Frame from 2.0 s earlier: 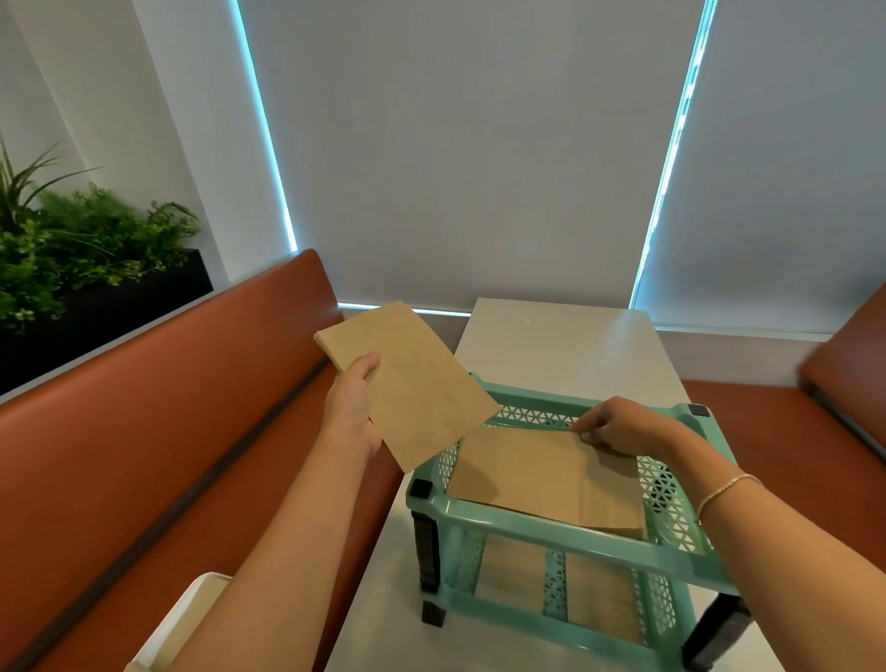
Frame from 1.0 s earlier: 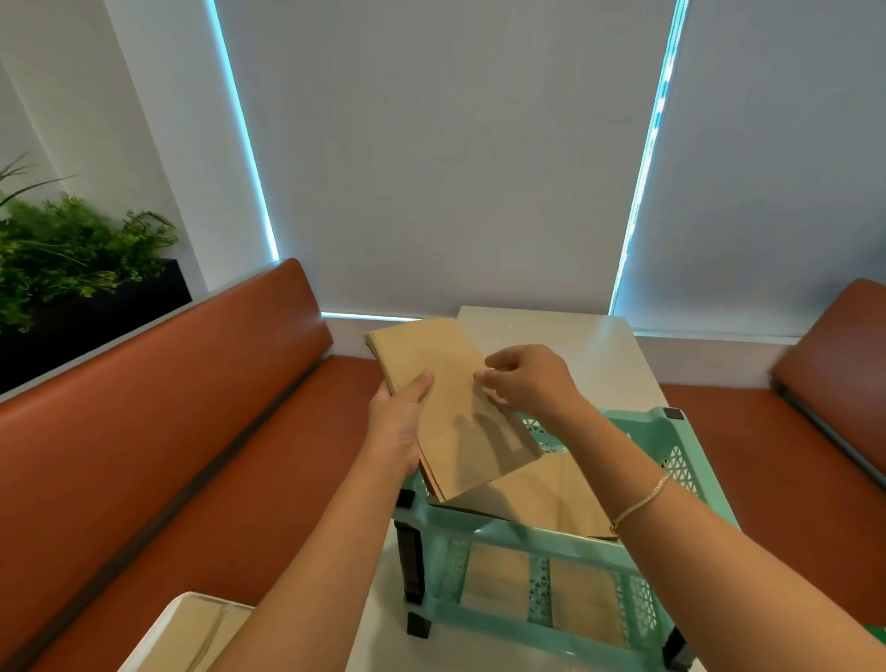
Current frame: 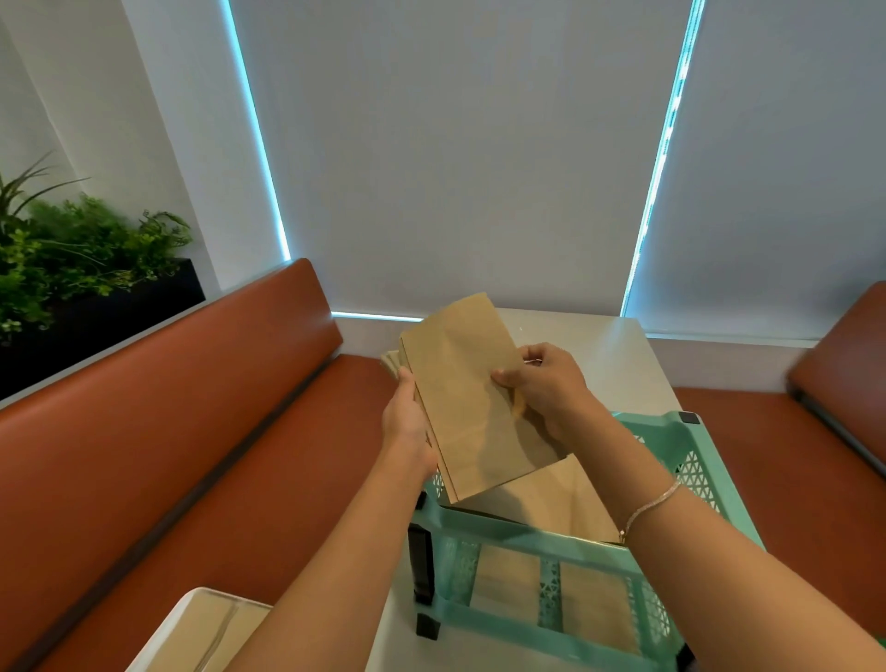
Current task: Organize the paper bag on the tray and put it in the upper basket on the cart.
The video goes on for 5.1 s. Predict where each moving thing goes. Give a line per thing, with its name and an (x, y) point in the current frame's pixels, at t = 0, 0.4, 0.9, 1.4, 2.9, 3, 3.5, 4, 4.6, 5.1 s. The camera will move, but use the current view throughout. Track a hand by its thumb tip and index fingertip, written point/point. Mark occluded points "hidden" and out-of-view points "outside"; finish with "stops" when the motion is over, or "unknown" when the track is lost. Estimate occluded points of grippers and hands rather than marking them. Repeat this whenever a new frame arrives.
stack of large brown paper bags: (468, 405) (376, 391) (388, 394) (449, 400) (353, 366) (365, 366) (499, 401) (544, 482) (539, 489) (561, 469)
left hand: (413, 364)/(445, 375) (336, 366)/(339, 376) (345, 366)/(343, 370) (431, 369)/(417, 366) (322, 346)/(320, 346) (334, 351)/(329, 353) (487, 411)/(477, 401) (509, 453)/(489, 405) (527, 495)/(525, 443) (535, 457)/(518, 394)
right hand: (492, 370)/(507, 360) (576, 383)/(566, 375) (518, 461)/(531, 460) (488, 378)/(488, 381) (596, 426)/(578, 419) (576, 434)/(559, 434) (565, 372)/(559, 376) (597, 475)/(611, 428) (581, 495)/(592, 491) (602, 472)/(603, 459)

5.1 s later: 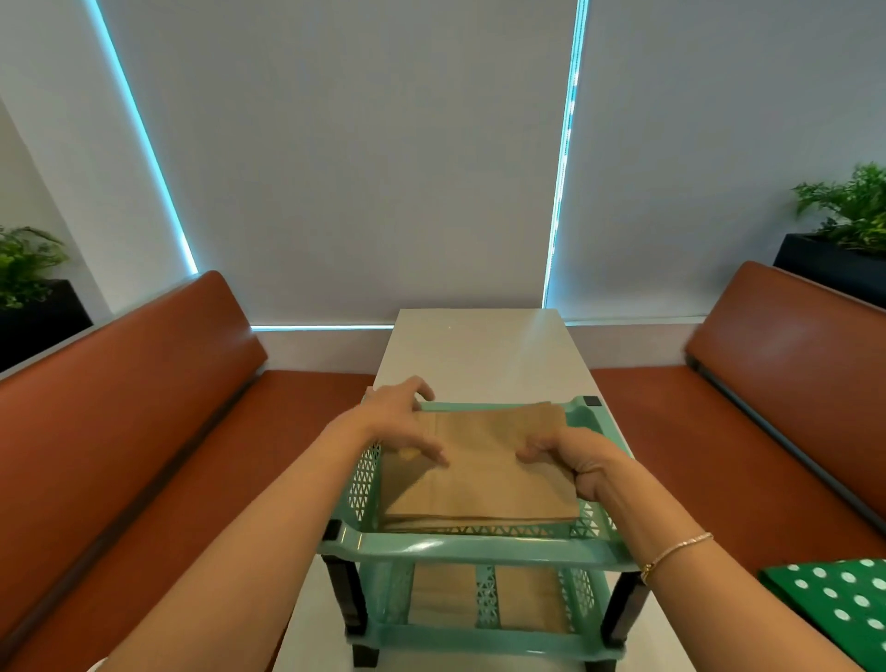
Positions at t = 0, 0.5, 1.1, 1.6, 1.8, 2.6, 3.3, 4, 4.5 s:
stack of large brown paper bags: (482, 466) (485, 439) (488, 455) (471, 463) (466, 465) (463, 497) (483, 516) stops
left hand: (455, 458)/(437, 396) (441, 425)/(384, 374) (434, 460)/(434, 385) (413, 443)/(411, 397) (413, 434)/(402, 393) (406, 466)/(394, 444) (373, 474)/(375, 455) outside outside
right hand: (519, 464)/(518, 451) (528, 455)/(540, 407) (543, 477)/(529, 445) (512, 459)/(520, 449) (508, 444)/(526, 458) (499, 489)/(526, 500) (459, 468)/(500, 422) outside outside

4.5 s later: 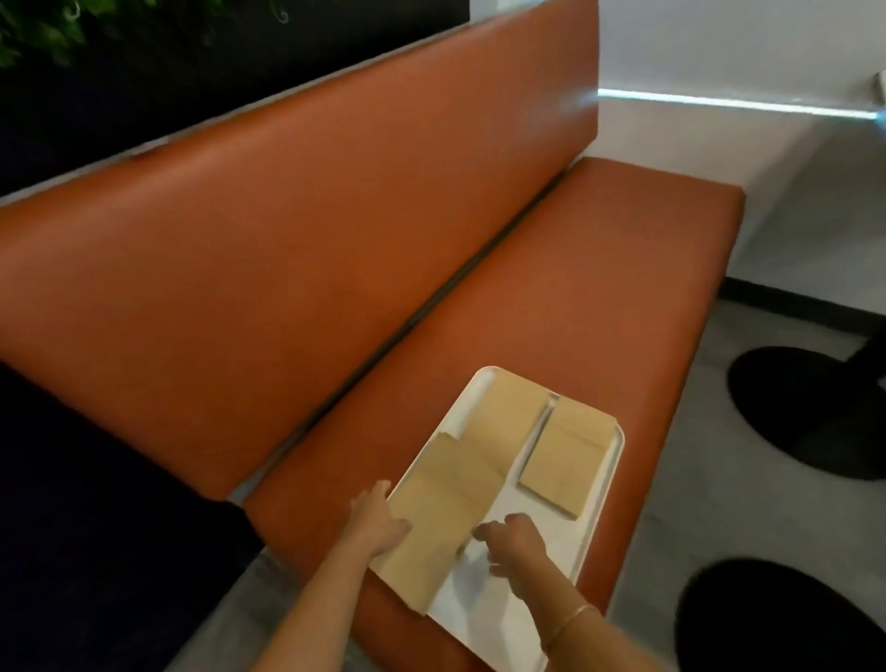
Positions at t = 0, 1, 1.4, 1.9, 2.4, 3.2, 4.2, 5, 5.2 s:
stack of large brown paper bags: (435, 518) (484, 505) outside hidden hidden hidden hidden hidden hidden
left hand: (411, 518)/(386, 480) (459, 449)/(415, 347) outside unknown
right hand: (472, 530)/(495, 526) (485, 462)/(474, 459) outside unknown

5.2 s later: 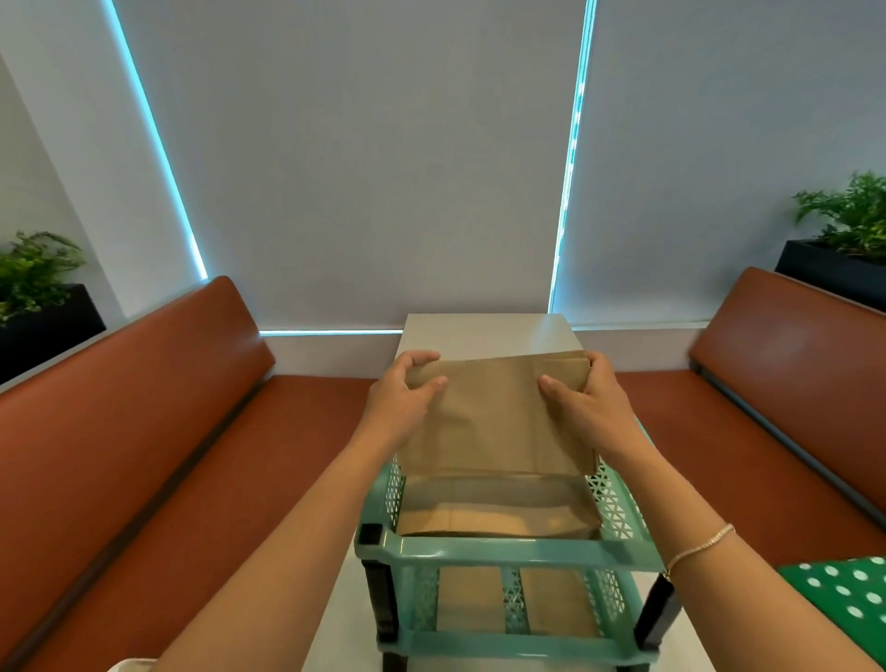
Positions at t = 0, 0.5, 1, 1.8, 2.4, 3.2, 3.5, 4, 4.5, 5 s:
stack of large brown paper bags: (496, 414) (494, 482) (497, 485) (501, 483) (496, 479) (534, 451) (524, 455) (522, 458) (517, 459) (505, 453)
left hand: (444, 377)/(444, 357) (444, 447)/(437, 427) (491, 525)/(474, 452) (484, 532)/(487, 443) (477, 532)/(493, 414) (483, 454)/(476, 413) (471, 457)/(464, 411) (479, 470)/(452, 397) (470, 469)/(453, 417) (468, 440)/(443, 432)
right hand: (539, 375)/(567, 351) (533, 440)/(565, 457) (526, 448)/(564, 474) (530, 461)/(558, 484) (533, 464)/(544, 477) (606, 469)/(577, 408) (591, 489)/(573, 412) (586, 506)/(559, 434) (580, 498)/(556, 436) (560, 433)/(566, 445)

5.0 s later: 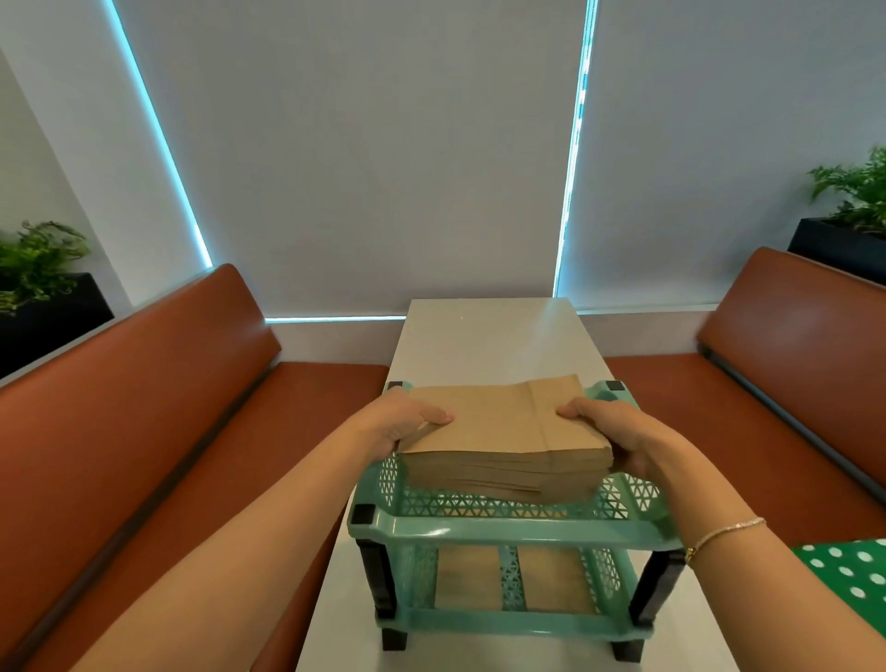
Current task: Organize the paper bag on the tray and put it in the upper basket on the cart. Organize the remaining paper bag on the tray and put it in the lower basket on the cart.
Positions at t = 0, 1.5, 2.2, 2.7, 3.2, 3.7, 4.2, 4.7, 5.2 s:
left hand: (462, 420)/(438, 413) (439, 423)/(434, 407) (331, 612)/(343, 589) outside outside outside outside outside outside
right hand: (554, 412)/(560, 425) (558, 411)/(561, 404) (438, 591)/(445, 541) outside outside outside outside outside outside

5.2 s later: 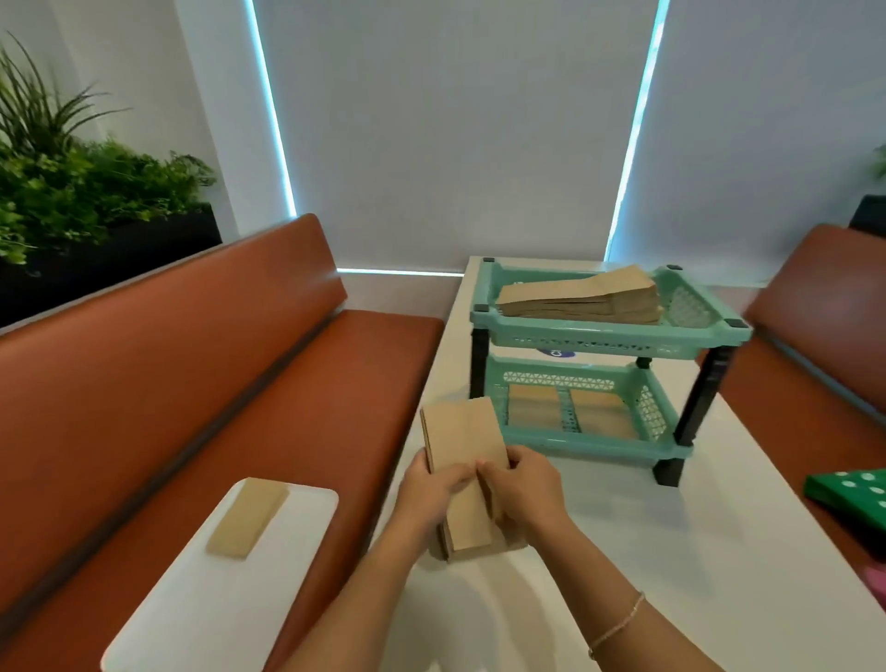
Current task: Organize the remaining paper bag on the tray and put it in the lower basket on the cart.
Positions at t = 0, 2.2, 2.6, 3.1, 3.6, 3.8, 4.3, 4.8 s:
stack of small brown paper bags: (468, 474) (541, 469) (540, 467) (560, 420) (546, 402) (546, 409) (542, 412) (551, 395)
left hand: (470, 468)/(457, 448) (531, 425)/(519, 438) (531, 424)/(516, 438) (544, 384)/(517, 401) (532, 385)/(524, 393) (535, 393)/(524, 399) (524, 393)/(513, 400) (555, 382)/(535, 370)
right hand: (481, 458)/(486, 456) (556, 406)/(557, 394) (561, 405)/(564, 415) (572, 380)/(570, 404) (562, 390)/(564, 400) (568, 397)/(573, 405) (544, 409)/(562, 412) (558, 385)/(556, 387)

